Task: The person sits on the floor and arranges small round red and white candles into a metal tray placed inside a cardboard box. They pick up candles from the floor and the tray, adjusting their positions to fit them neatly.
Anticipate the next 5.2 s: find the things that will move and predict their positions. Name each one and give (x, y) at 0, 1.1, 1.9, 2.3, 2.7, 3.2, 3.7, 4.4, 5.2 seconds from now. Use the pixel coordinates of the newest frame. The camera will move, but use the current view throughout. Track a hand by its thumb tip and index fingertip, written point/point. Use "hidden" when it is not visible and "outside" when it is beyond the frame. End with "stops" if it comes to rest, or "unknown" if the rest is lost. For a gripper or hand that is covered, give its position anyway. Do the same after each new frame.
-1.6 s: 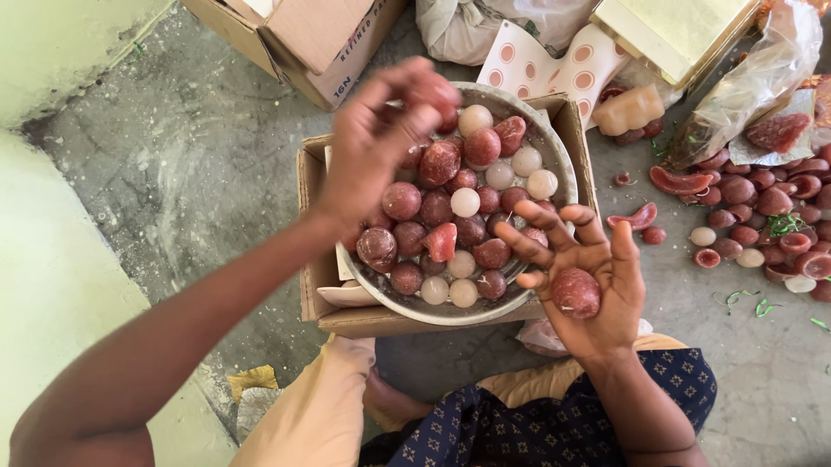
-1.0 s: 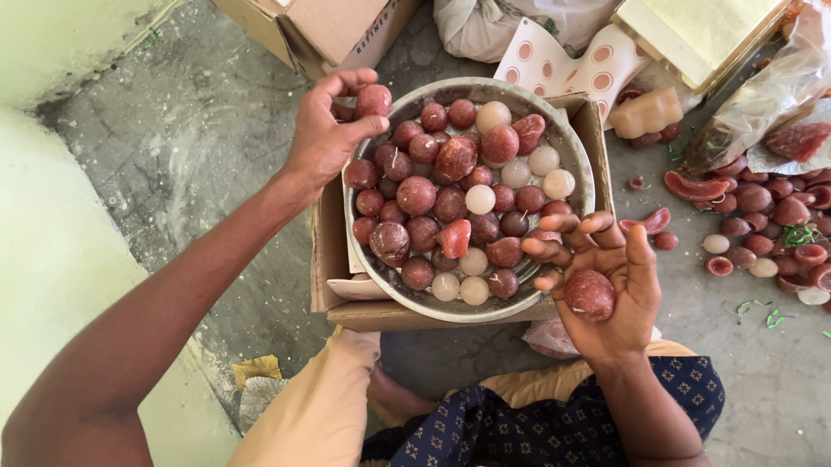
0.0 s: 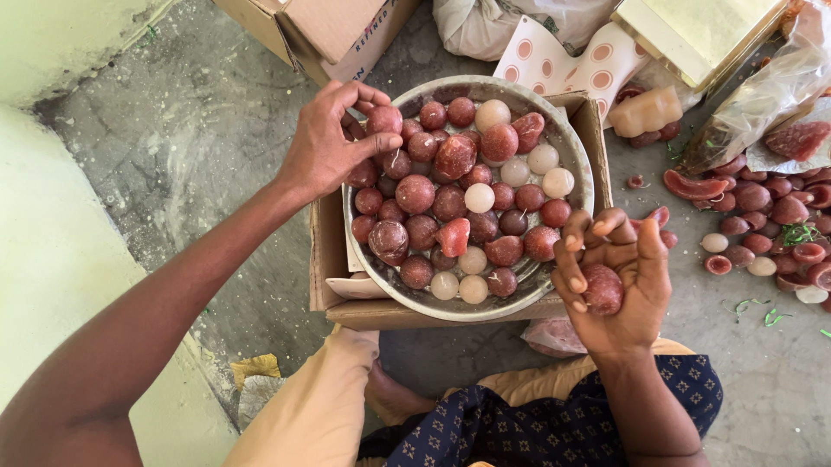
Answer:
large round red candle: (384, 122) (540, 167) (523, 172) stops
oval red candle: (601, 289) (644, 286) (587, 231) (555, 200) (505, 201) (513, 222) stops
left hand: (401, 145)/(384, 106) (522, 205)/(546, 161) (596, 309)/(636, 299) (561, 230)/(569, 179) (508, 224)/(523, 179) (502, 221)/(522, 208) (473, 223)/(477, 182) (449, 222)/(452, 187) (443, 228)/(443, 204)
right hand: (659, 220)/(603, 241) (718, 224)/(664, 247) (695, 247)/(614, 197) (747, 240)/(667, 210) (728, 236)/(656, 228) (720, 226)/(650, 233) outside/(828, 174) (662, 222)/(673, 221) (687, 211)/(734, 186)

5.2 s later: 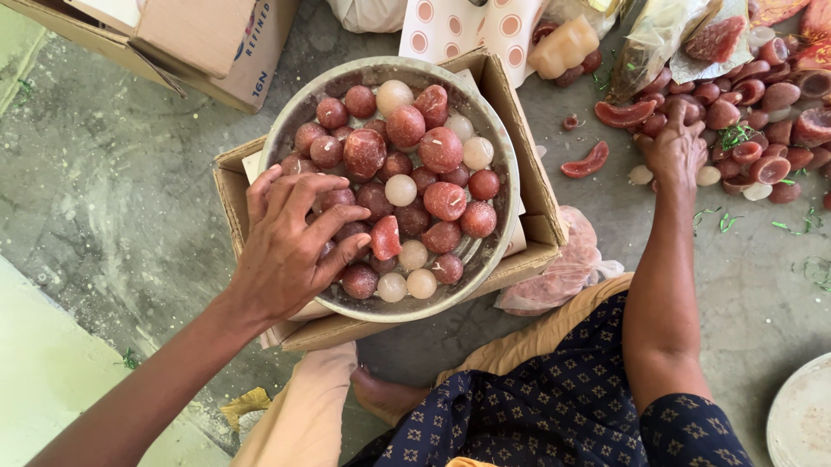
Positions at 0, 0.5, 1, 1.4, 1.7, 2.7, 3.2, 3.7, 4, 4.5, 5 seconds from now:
small round red candle: hidden hidden hidden (470, 278) (411, 229) (352, 210) (359, 214) (368, 219) (366, 219) (359, 212) (359, 212)
hollow red dome candle: hidden hidden (666, 86) (497, 243) (505, 225) (556, 200) (554, 203) (546, 207) (546, 206) (461, 289) (424, 267)
round red candle: hidden hidden hidden hidden (482, 273) (522, 245) (525, 246) (520, 248) (519, 247) (501, 262) (481, 278)
dark red hollow candle: hidden hidden (647, 131) (564, 216) (507, 275) (544, 251) (548, 253) (542, 255) (542, 254) (538, 261) (533, 269)
left hand: (366, 242)/(360, 215) (365, 243)/(360, 218) (392, 246)/(387, 213) (459, 307)/(481, 238) (420, 267)/(422, 206) (359, 232)/(364, 194) (359, 238)/(370, 203) (371, 240)/(382, 211) (367, 243)/(380, 212) (430, 296)/(454, 260) (432, 297)/(417, 257)
right hand: (632, 140)/(673, 104) (638, 134)/(669, 106) (681, 95)/(645, 107) (499, 258)/(468, 233) (532, 213)/(466, 238) (613, 174)/(540, 237) (607, 177)/(535, 234) (592, 181)/(524, 230) (592, 180)/(523, 231) (480, 316)/(452, 278) (512, 271)/(455, 243)

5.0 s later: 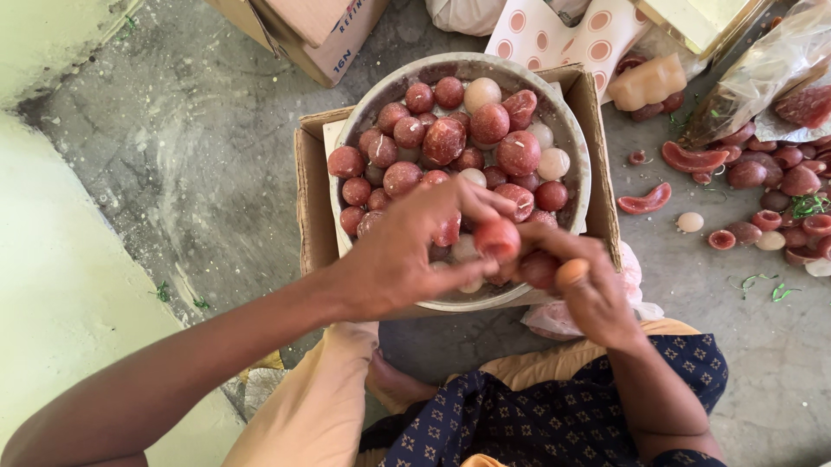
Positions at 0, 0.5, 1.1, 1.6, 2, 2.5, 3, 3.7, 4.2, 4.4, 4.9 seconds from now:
hollow red dome candle: (496, 240) (473, 212) (477, 223) hidden hidden hidden (473, 216) stops
round red candle: (539, 269) (569, 262) (607, 249) (591, 252) (527, 273) (475, 198) (411, 212) (411, 216) (412, 216) (412, 216) (406, 211)
dark red hollow candle: (596, 267) (591, 274) (627, 263) (606, 266) (545, 282) (573, 259) (578, 255) (583, 255) (585, 255) (580, 253) (520, 259)
left hand: (498, 271)/(489, 230) (473, 241)/(476, 195) (474, 243)/(478, 211) (493, 263)/(498, 204) (522, 307)/(531, 251) (487, 235)/(478, 182) (413, 237)/(421, 192) (412, 235)/(422, 195) (410, 234)/(419, 192) (419, 241)/(420, 191) (505, 303)/(529, 254)
right hand: (577, 263)/(514, 234) (644, 242)/(540, 236) (701, 214)/(595, 237) (665, 195)/(583, 229) (587, 216)/(515, 212) (635, 196)/(568, 211) (632, 193)/(579, 218) (637, 192)/(583, 224) (640, 193)/(585, 226) (640, 192)/(583, 224) (624, 221)/(531, 201)

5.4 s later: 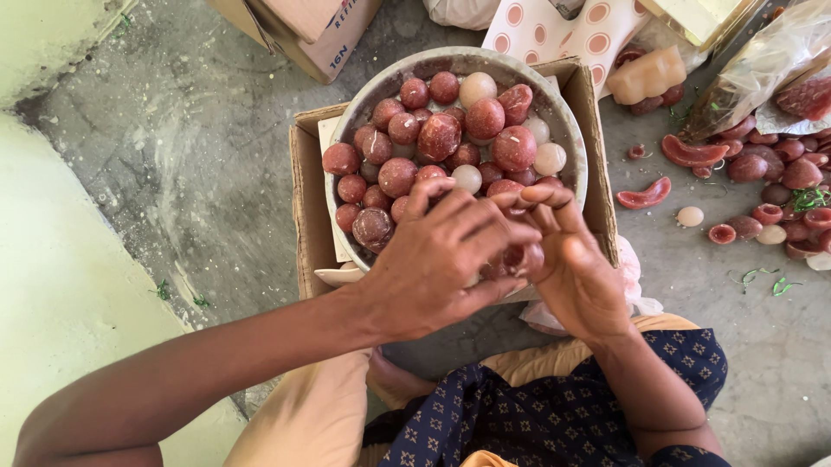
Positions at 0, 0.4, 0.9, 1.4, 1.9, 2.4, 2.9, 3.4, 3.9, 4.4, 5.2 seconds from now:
dark red hollow candle: (518, 258) (515, 242) (506, 255) (513, 248) (507, 258) (536, 232) (547, 178) (549, 182) (544, 174) stops
left hand: (516, 287)/(530, 235) (507, 271)/(489, 244) (489, 257)/(479, 242) (508, 267)/(506, 214) (498, 264)/(502, 246) (494, 255)/(491, 238) (489, 253)/(482, 237) (487, 249)/(480, 237) (486, 250)/(482, 233) (478, 243)/(477, 231) (457, 242)/(456, 229)
right hand: (578, 239)/(530, 193) (522, 266)/(524, 224) (525, 261)/(507, 233) (540, 249)/(516, 220) (526, 261)/(512, 235) (542, 245)/(540, 219) (544, 197)/(558, 165) (548, 193)/(548, 165) (541, 193)/(541, 164) (621, 139)/(620, 127) (686, 196)/(694, 192)

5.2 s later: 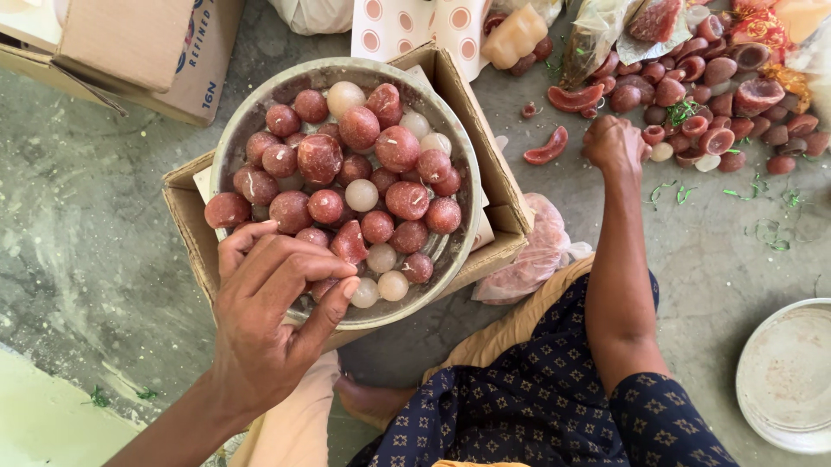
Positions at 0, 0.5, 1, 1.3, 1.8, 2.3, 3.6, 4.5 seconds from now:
speckled dusky red candle: hidden hidden hidden hidden (392, 254) (356, 166) (346, 176) (346, 176)
small hollow red candle: hidden hidden hidden hidden (416, 320) (466, 251) (437, 277) (337, 208)
small round white candle: hidden hidden hidden hidden (438, 289) (488, 231) (455, 256) (462, 223)
left hand: (352, 282)/(345, 271) (368, 288)/(360, 278) (366, 291)/(358, 280) (395, 300)/(387, 259) (393, 295)/(382, 225) (367, 203)/(337, 150) (446, 293)/(438, 245) (361, 229)/(339, 182)
right hand: (592, 139)/(598, 134) (614, 159)/(622, 133) (591, 152)/(595, 134) (512, 243)/(520, 223) (434, 312)/(433, 272) (477, 241)/(490, 215) (450, 259)/(456, 235) (473, 218)/(463, 199)

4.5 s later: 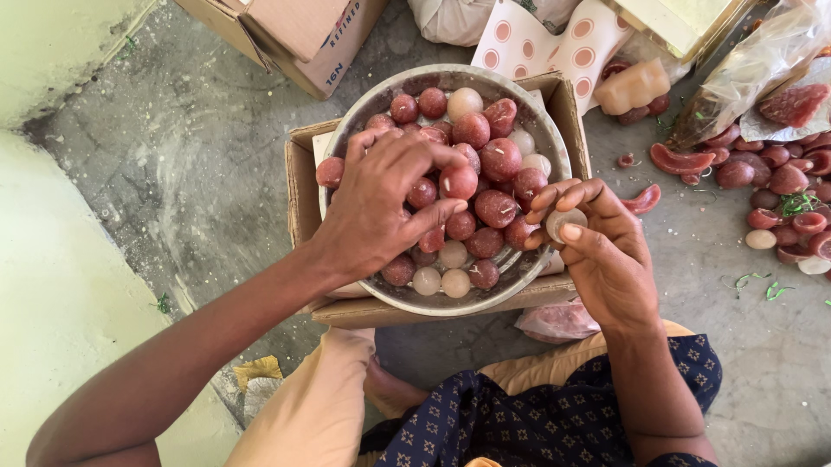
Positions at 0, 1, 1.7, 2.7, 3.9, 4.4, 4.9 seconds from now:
small hollow red candle: (457, 182) (444, 201) (454, 194) stops
small round white candle: (566, 224) (567, 224) hidden (524, 266) (515, 253) stops
curved red wax piece: (680, 161) (680, 161) (680, 161) (680, 161) (680, 161) (668, 161) (653, 220)
left hand: (463, 209)/(458, 163) (444, 225)/(452, 185) (504, 264)/(539, 247) (491, 256)/(488, 225) (476, 249)/(475, 229) (462, 245)/(465, 224) (433, 248)/(436, 232)
right hand: (569, 227)/(564, 208) (567, 230)/(566, 207) (597, 222)/(508, 201) (535, 289)/(529, 247) (707, 153)/(711, 139) (672, 158)/(687, 150) (646, 217)/(645, 188)

